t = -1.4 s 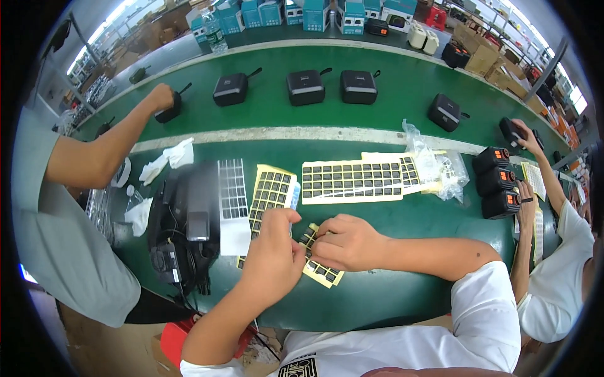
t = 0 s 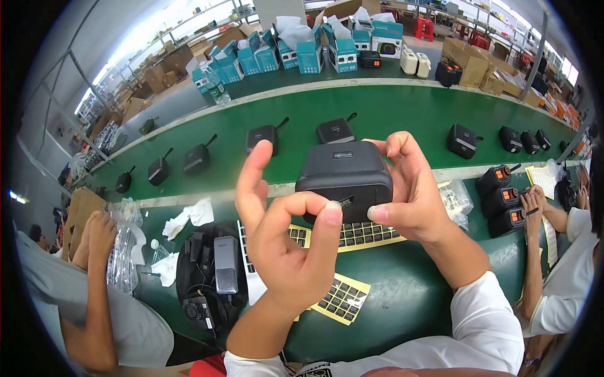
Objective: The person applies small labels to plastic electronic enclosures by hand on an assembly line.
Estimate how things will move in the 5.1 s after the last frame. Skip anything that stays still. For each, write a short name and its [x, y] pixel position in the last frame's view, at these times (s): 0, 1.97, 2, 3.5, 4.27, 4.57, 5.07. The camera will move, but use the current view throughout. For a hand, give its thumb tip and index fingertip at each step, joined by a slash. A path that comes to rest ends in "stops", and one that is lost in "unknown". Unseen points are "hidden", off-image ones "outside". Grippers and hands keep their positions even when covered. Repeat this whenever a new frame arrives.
black portable speaker: [344, 179] [468, 132] stops
black portable speaker: [335, 131] [339, 136] [340, 138] [356, 137] [396, 148] stops
black portable speaker: [261, 139] [261, 139] [261, 139] [261, 139] [261, 139] [261, 139] [357, 130]
small black label: hidden [304, 186] [311, 189] [363, 128] hidden hidden hidden
left hand: [332, 209]/[323, 210] [291, 193]/[231, 176] [299, 195]/[240, 177] [263, 169]/[230, 157] [320, 283]/[316, 280] [312, 288]/[311, 285] [280, 196]/[273, 196]
right hand: [373, 218]/[388, 146] [356, 155]/[358, 111] [347, 158]/[352, 112] [374, 123]/[357, 116] [357, 308]/[345, 295] [351, 311]/[344, 296] [370, 148]/[352, 113]

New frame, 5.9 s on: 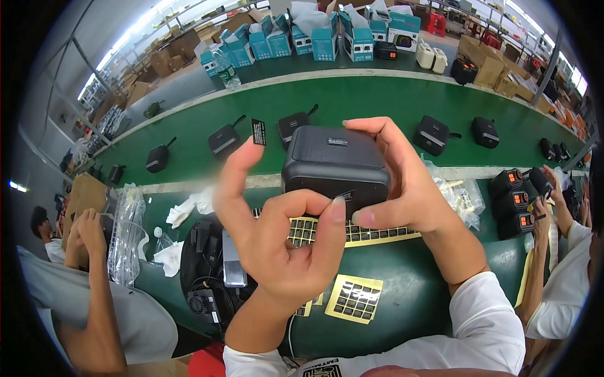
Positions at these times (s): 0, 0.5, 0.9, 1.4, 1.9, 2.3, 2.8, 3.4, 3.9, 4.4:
black portable speaker: [335, 170] [342, 167] [367, 130] [478, 146] stops
black portable speaker: [294, 129] [294, 129] [294, 129] [322, 127] [294, 146] [347, 221] [346, 227] [347, 179] [379, 127] [445, 150]
small black label: [259, 132] [264, 140] [254, 154] [239, 175] [306, 178] [345, 206] [341, 209] [335, 203] hidden hidden
left hand: [329, 203]/[315, 206] [334, 204]/[314, 212] [210, 160]/[175, 161] [222, 185]/[179, 178] [292, 182]/[244, 170] [331, 215]/[258, 209] [326, 220]/[257, 219] [329, 213]/[264, 211] [285, 300]/[262, 306] outside
right hand: [360, 221]/[347, 125] [359, 230]/[356, 124] [378, 150]/[380, 109] [347, 139]/[322, 100] [340, 168]/[336, 108] [361, 227]/[349, 128] [363, 229]/[355, 131] [358, 222]/[367, 121] [378, 143]/[393, 108] [370, 286]/[341, 271]

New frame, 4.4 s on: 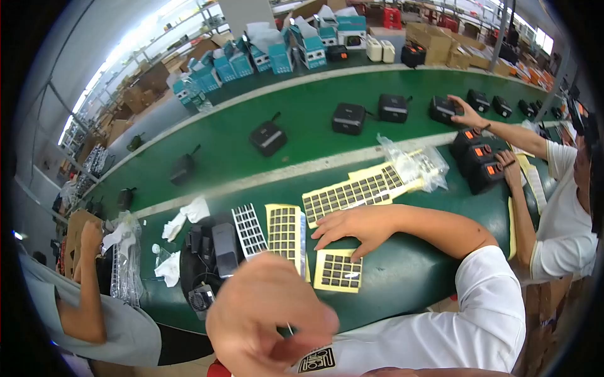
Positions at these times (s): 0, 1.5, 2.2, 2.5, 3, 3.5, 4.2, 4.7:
black portable speaker: [268, 138] [268, 138] [268, 138] [268, 138] [313, 126] [313, 129] [358, 166] [341, 165]
small yellow label sheet: [338, 270] [349, 258] [348, 261] [346, 277] stops
small black label: hidden hidden hidden hidden hidden [216, 209] [267, 158] [273, 172]
left hand: [327, 363]/[344, 376] [331, 257]/[327, 251] [328, 256]/[326, 253] [290, 233]/[287, 233] [281, 236]/[278, 233] [257, 229]/[255, 228] [336, 212]/[328, 206] [324, 205]/[317, 206]
right hand: [350, 258]/[318, 248] [343, 257]/[343, 250] [343, 258]/[346, 250] [343, 219]/[336, 187] [336, 137]/[307, 107] [322, 149]/[318, 108] [362, 219]/[339, 122] [349, 217]/[336, 125]

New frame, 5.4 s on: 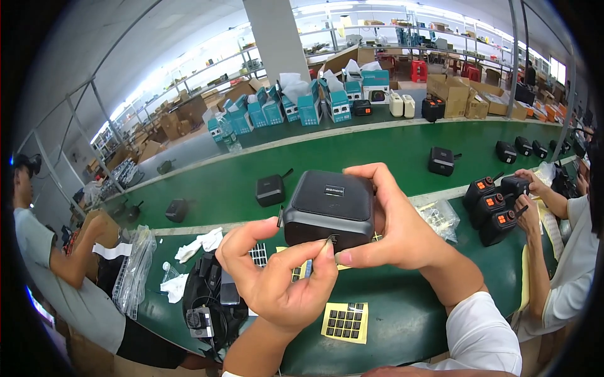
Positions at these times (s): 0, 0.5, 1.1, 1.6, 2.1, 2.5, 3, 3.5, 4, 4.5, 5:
black portable speaker: [328, 209] [339, 200] [352, 173] [382, 172] [411, 171] [435, 170] stops
black portable speaker: [270, 190] [270, 190] [270, 190] [282, 192] [295, 195] [305, 197] [297, 210] [296, 212] [299, 214] [352, 179] [363, 179]
small black label: [332, 239] [347, 221] hidden hidden hidden hidden hidden hidden hidden hidden hidden
small black label: [280, 216] [247, 219] [198, 223] [235, 221] [272, 218] [298, 216] [301, 228] [298, 231] hidden hidden hidden
left hand: [325, 248]/[314, 251] [274, 221]/[237, 232] [196, 228]/[172, 220] [250, 273]/[229, 266] [258, 234]/[243, 224] [288, 219]/[243, 202] [290, 235]/[226, 225] [292, 238]/[232, 244] [295, 232]/[222, 218] [310, 233]/[291, 222] [351, 310]/[352, 295]
right hand: [343, 259]/[346, 177] [354, 248]/[352, 164] [354, 189]/[364, 159] [319, 194]/[304, 160] [292, 182]/[293, 154] [330, 187]/[322, 155] [318, 223]/[332, 167] [315, 231]/[340, 170] [321, 244]/[346, 169] [343, 182]/[362, 160] [325, 200]/[330, 167]

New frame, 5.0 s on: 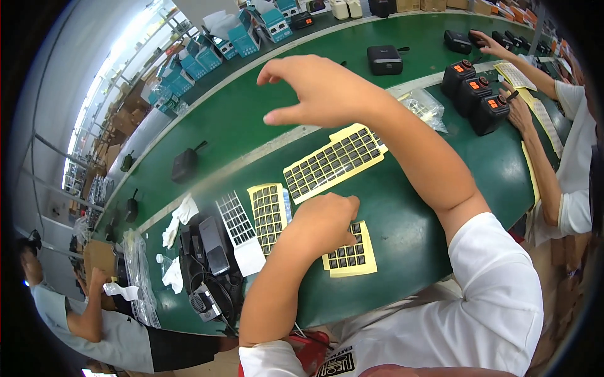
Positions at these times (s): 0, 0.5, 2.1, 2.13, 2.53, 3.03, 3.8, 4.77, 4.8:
black portable speaker: [317, 84] [331, 78] stops
black portable speaker: [185, 165] [185, 165] hidden hidden [265, 118] [257, 140] [250, 140] [309, 95] [309, 92]
small yellow label sheet: [350, 251] [295, 195] [310, 200] stops
small black label: hidden hidden [97, 197] [104, 203] [189, 161] [201, 180] [201, 173] hidden hidden
small black label: hidden hidden hidden hidden [137, 151] [133, 192] [138, 191] hidden hidden
left hand: [348, 236]/[344, 218] [290, 190]/[272, 175] [107, 199]/[83, 196] [110, 203]/[85, 199] [183, 164]/[128, 159] [201, 188]/[119, 194] [206, 183]/[120, 195] [188, 160]/[132, 149] [208, 159]/[145, 140]
right hand: [273, 117]/[268, 79] [311, 191]/[252, 140] [177, 172]/[169, 149] [162, 179]/[153, 153] [246, 173]/[219, 102] [254, 202]/[221, 112] [246, 204]/[223, 109] [311, 114]/[298, 72] [310, 109]/[299, 69]

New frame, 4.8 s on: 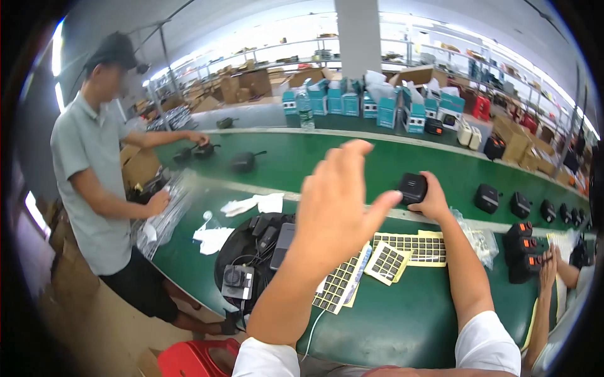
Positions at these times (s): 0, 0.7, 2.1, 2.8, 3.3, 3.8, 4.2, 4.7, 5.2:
black portable speaker: [412, 188] [458, 186] stops
black portable speaker: [243, 161] [243, 161] [243, 161] [243, 161] [243, 161] [287, 172] [306, 179] [391, 210] [433, 280]
left hand: [388, 194]/[360, 146] [391, 234]/[389, 177] [393, 242]/[395, 185] [388, 240]/[391, 190] [397, 215]/[380, 166] [289, 174]/[262, 153] [275, 172]/[260, 149] [392, 208]/[349, 157] [426, 285]/[419, 267]
right hand: [412, 203]/[423, 169] [538, 306]/[455, 326] [493, 263]/[454, 276] [494, 331]/[481, 330] [547, 308]/[549, 288] [515, 189]/[523, 205] [422, 202]/[430, 169] [375, 210]/[391, 162] [411, 290]/[416, 267]

